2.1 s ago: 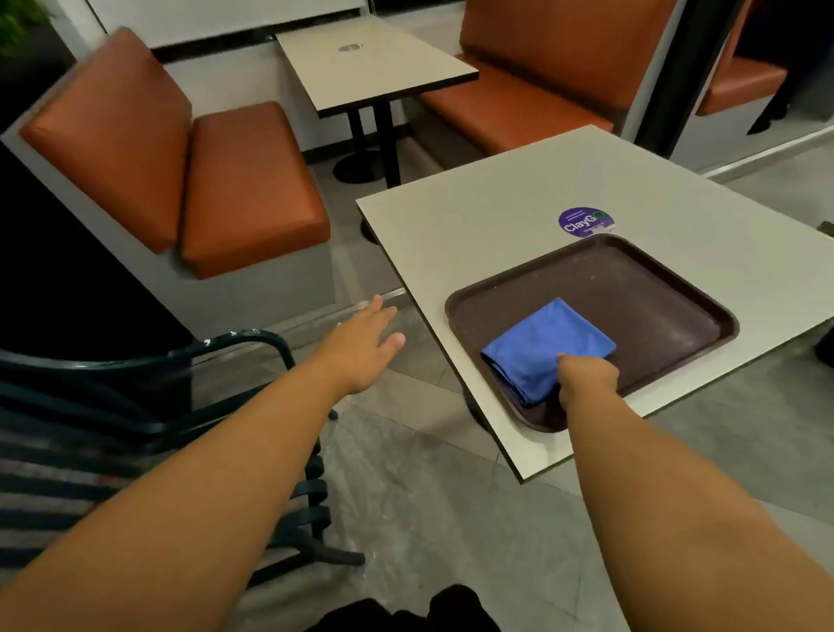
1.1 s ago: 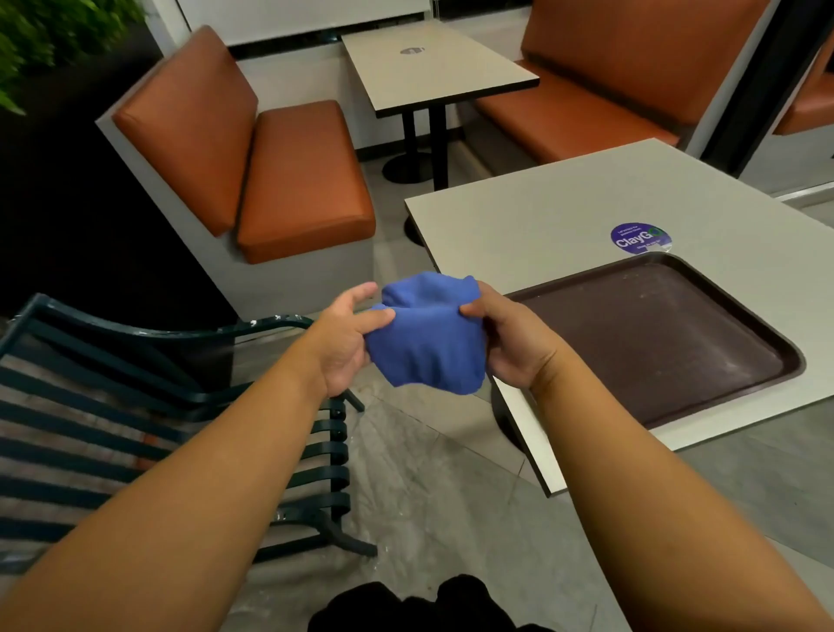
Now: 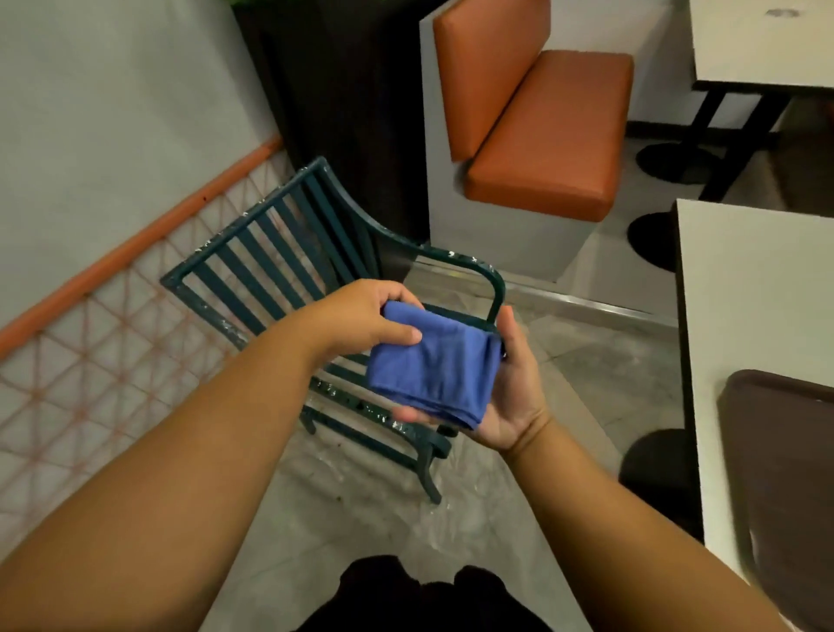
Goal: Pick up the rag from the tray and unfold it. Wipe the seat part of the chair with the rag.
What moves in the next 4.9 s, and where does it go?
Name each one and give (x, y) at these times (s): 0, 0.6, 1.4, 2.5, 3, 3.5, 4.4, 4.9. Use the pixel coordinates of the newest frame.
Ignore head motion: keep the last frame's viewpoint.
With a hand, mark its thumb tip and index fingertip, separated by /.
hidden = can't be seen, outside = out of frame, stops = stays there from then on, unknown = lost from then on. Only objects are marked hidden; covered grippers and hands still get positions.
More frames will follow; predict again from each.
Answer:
blue cloth rag: (435, 366) (444, 442) (406, 438) (429, 453) (424, 451) (429, 470) (418, 445) (406, 424)
left hand: (418, 339)/(425, 318) (378, 371)/(382, 365) (368, 395)/(380, 388) (386, 417)/(384, 408) (384, 416)/(387, 408) (381, 418)/(388, 408) (384, 418)/(390, 405) (376, 415)/(376, 398)
right hand: (485, 308)/(395, 337) (456, 416)/(438, 414) (408, 430)/(421, 414) (424, 427)/(414, 437) (430, 432)/(413, 431) (437, 459)/(423, 451) (426, 430)/(435, 420) (387, 437)/(403, 410)

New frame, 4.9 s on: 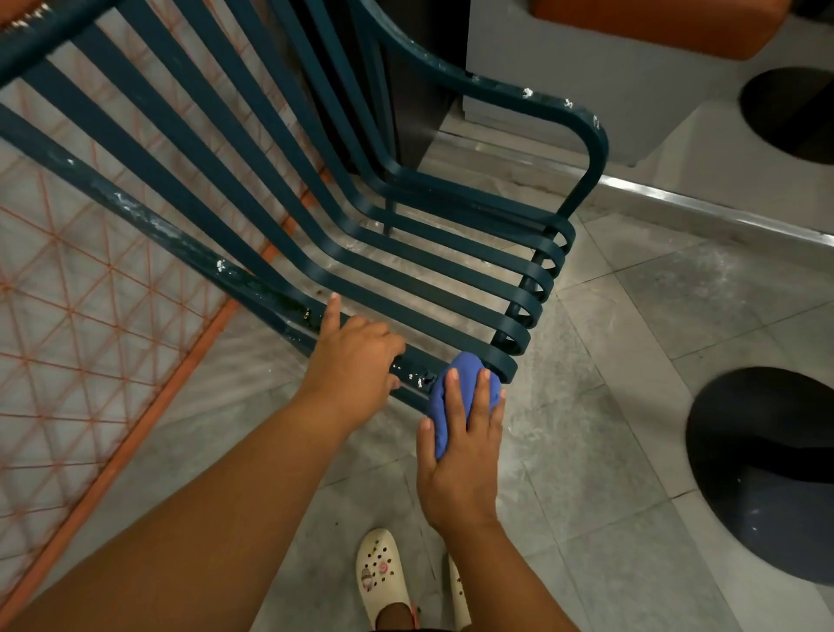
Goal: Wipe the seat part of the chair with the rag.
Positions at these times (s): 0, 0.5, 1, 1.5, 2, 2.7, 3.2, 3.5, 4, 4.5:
blue cloth rag: (461, 395) (457, 391) (448, 386) (407, 383) (415, 383) (410, 380) (411, 381) (404, 381) (391, 378) (364, 362)
left hand: (405, 373)/(404, 342) (404, 369)/(401, 345) (403, 368)/(400, 343) (383, 364)/(400, 320) (365, 368)/(380, 327) (361, 363)/(378, 332) (356, 362)/(380, 321) (334, 360)/(340, 291) (323, 356)/(314, 288) (297, 362)/(276, 300)
right hand: (428, 416)/(455, 369) (429, 415)/(451, 367) (424, 383)/(457, 343) (385, 404)/(420, 339) (412, 395)/(417, 348) (410, 412)/(397, 354) (415, 392)/(422, 335) (405, 393)/(410, 343) (394, 345)/(398, 340) (368, 355)/(380, 307)

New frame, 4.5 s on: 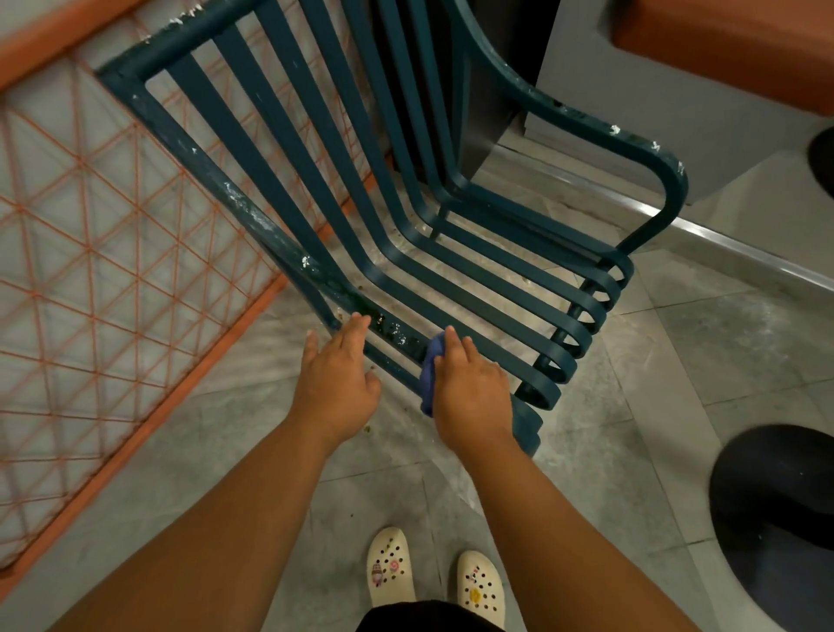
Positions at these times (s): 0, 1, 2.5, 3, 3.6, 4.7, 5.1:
blue cloth rag: (431, 373) (414, 363) (393, 350) (393, 352) (396, 333) (502, 427) (426, 365)
left hand: (372, 365)/(361, 304) (372, 372)/(364, 323) (354, 356)/(350, 315) (351, 353)/(348, 310) (361, 358)/(357, 315) (363, 370)/(359, 330) (362, 373)/(357, 331)
right hand: (436, 367)/(453, 322) (403, 361)/(424, 321) (391, 338)/(408, 297) (390, 338)/(407, 298) (388, 353)/(397, 298) (480, 436)/(501, 392) (413, 370)/(442, 341)

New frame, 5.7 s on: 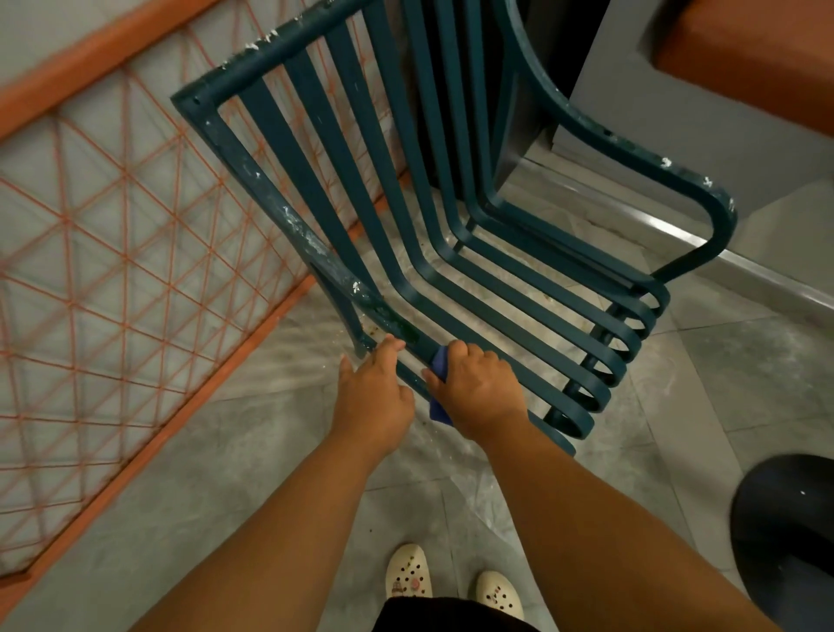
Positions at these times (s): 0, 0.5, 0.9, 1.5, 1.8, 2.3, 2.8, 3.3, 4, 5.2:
blue cloth rag: (440, 381) (439, 349) (382, 327) (417, 390) (398, 339) (401, 347) (432, 351) (399, 336) (360, 302) (361, 325)
left hand: (400, 381)/(399, 334) (390, 363)/(369, 307) (374, 344)/(343, 301) (358, 345)/(337, 305) (357, 351)/(336, 310) (354, 353)/(334, 313) (356, 351)/(336, 313) (347, 351)/(329, 311) (331, 349)/(313, 310) (259, 207)/(278, 202)
right hand: (427, 368)/(450, 360) (430, 331)/(436, 304) (379, 341)/(390, 287) (412, 373)/(397, 319) (398, 367)/(399, 315) (391, 344)/(406, 312) (427, 328)/(420, 337) (395, 342)/(403, 307) (366, 333)/(372, 272) (351, 306)/(361, 296)

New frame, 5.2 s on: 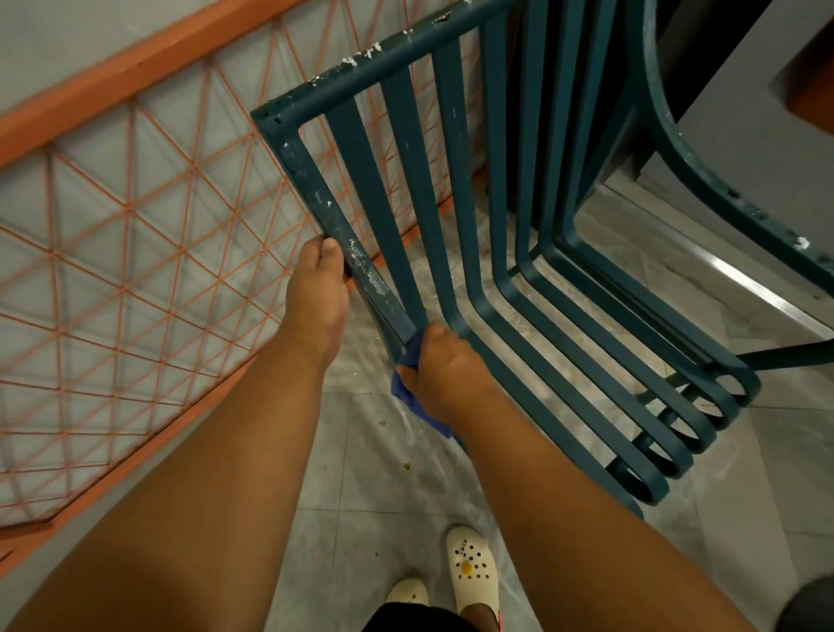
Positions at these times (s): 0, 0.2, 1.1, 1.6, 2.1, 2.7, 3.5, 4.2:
blue cloth rag: (414, 381) (385, 326) (435, 385) (396, 345) (374, 311) (348, 272) (369, 302) (376, 307)
left hand: (328, 241)/(349, 236) (326, 250)/(350, 244) (339, 268)/(345, 236) (339, 266)/(333, 222) (287, 205)/(312, 186) (292, 212)/(324, 194) stops
right hand: (408, 358)/(419, 346) (375, 332)/(401, 302) (420, 406)/(446, 360) (391, 368)/(388, 317) (384, 332)/(378, 273) (357, 293)/(352, 230) (349, 284)/(361, 270) (366, 318)/(386, 287)

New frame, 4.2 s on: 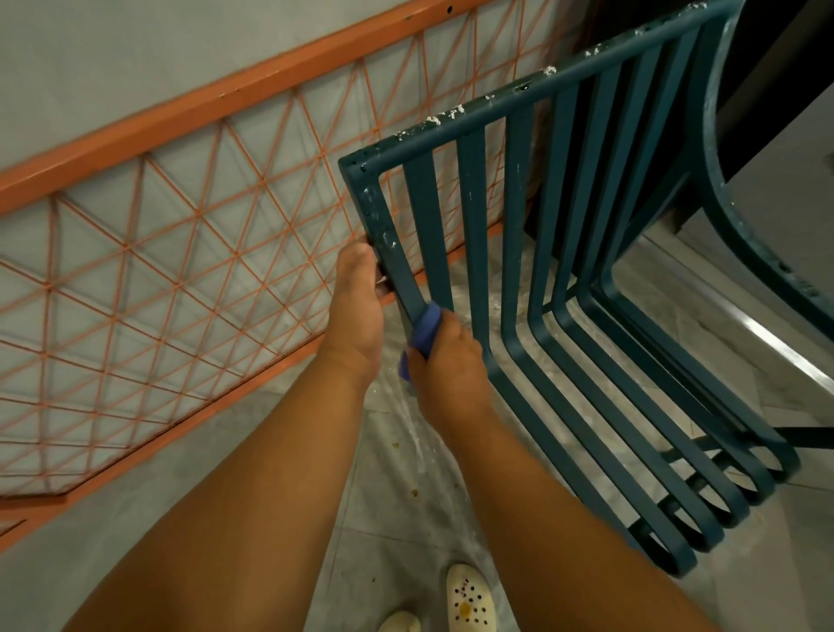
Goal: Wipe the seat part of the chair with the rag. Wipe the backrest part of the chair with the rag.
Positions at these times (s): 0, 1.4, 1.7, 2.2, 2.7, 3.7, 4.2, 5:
blue cloth rag: (422, 336) (411, 279) (425, 295) (427, 289) (409, 233) (392, 194) (387, 166) (396, 169)
left hand: (364, 245)/(392, 233) (407, 269)/(357, 254) (430, 321)/(426, 287) (435, 312)/(421, 280) (408, 248)/(394, 227) (388, 216)/(371, 188) (388, 178)/(360, 140) (404, 209)/(369, 131)
right hand: (411, 346)/(433, 318) (448, 392)/(470, 346) (431, 378)/(442, 330) (437, 383)/(440, 321) (428, 368)/(439, 342) (412, 302)/(419, 288) stops

